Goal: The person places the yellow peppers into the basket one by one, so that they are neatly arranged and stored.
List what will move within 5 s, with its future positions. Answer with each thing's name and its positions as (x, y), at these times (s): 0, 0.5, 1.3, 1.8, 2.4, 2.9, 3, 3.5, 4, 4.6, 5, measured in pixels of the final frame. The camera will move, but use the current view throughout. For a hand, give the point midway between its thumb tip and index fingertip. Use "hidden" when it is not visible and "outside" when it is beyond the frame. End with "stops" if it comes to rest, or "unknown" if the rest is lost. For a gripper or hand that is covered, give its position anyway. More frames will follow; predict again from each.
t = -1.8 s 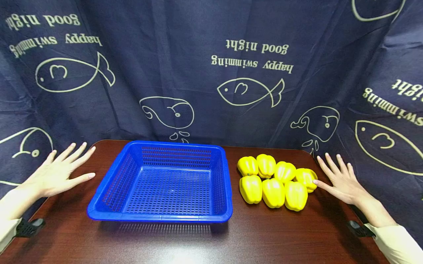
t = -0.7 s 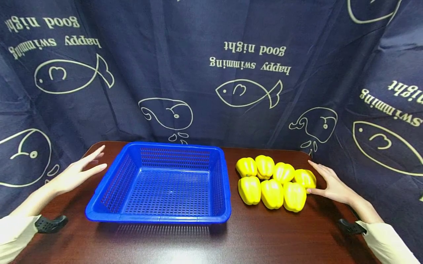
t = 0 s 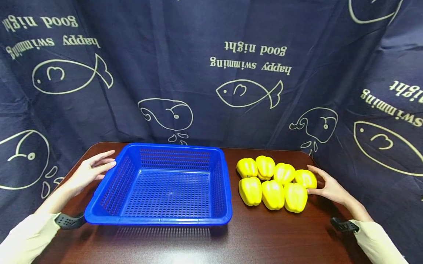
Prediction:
yellow bell pepper: (306, 180) (306, 180) (307, 181) (313, 180) (316, 173) (306, 171) (302, 172) (281, 177) (260, 175) (235, 169) (217, 163)
right hand: (308, 180) (308, 181) (310, 183) (318, 181) (320, 174) (310, 172) (306, 173) (284, 178) (263, 177) (237, 169) (218, 163)

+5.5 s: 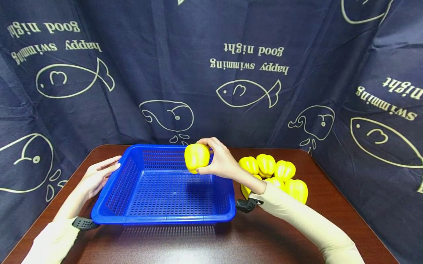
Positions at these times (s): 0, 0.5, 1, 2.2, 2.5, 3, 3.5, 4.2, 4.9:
yellow bell pepper: (197, 158) (179, 155) (161, 156) (145, 171) stops
right hand: (198, 157) (180, 154) (161, 154) (144, 171) (143, 173) (142, 172) (146, 168) (158, 154) (190, 141)

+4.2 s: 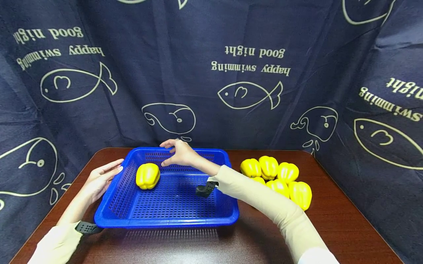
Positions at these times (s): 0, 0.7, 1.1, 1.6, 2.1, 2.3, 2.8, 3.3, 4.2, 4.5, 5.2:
right hand: (160, 156) (192, 143) (210, 147) (227, 156) (255, 164) (265, 166) (288, 176) (300, 186) (302, 197) stops

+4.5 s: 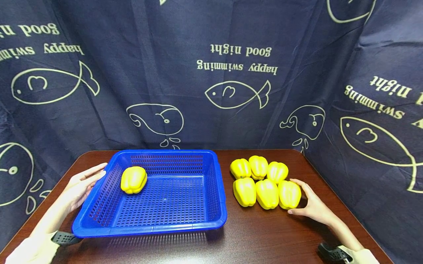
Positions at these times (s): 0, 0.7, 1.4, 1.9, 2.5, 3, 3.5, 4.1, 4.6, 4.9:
yellow bell pepper: (290, 194) (290, 195) (297, 190) (292, 185) (271, 183) (248, 176) (218, 173) (183, 171) (167, 165) (163, 165)
right hand: (290, 196) (290, 196) (298, 190) (292, 185) (272, 182) (250, 175) (222, 172) (188, 170) (170, 163) (165, 164)

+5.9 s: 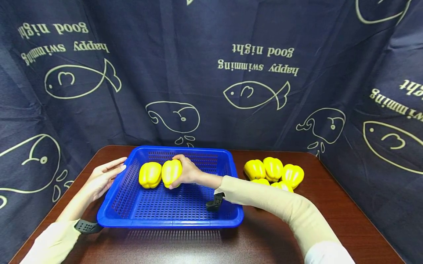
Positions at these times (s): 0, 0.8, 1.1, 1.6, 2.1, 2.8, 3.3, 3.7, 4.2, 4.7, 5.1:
right hand: (171, 174) (171, 178) (170, 177) (178, 168) (191, 162) (226, 160) (259, 160) (280, 166) (299, 167) (302, 170) (297, 172)

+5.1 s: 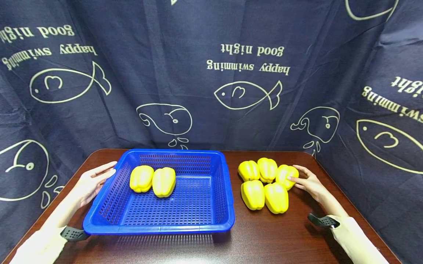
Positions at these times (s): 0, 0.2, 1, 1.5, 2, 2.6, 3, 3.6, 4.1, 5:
yellow bell pepper: (287, 177) (287, 177) (288, 174) (290, 169) (280, 165) (249, 163) (219, 166) (196, 170) (182, 175) (180, 181)
right hand: (292, 172) (291, 173) (294, 170) (295, 164) (284, 160) (255, 156) (227, 159) (205, 161) (190, 167) (185, 174)

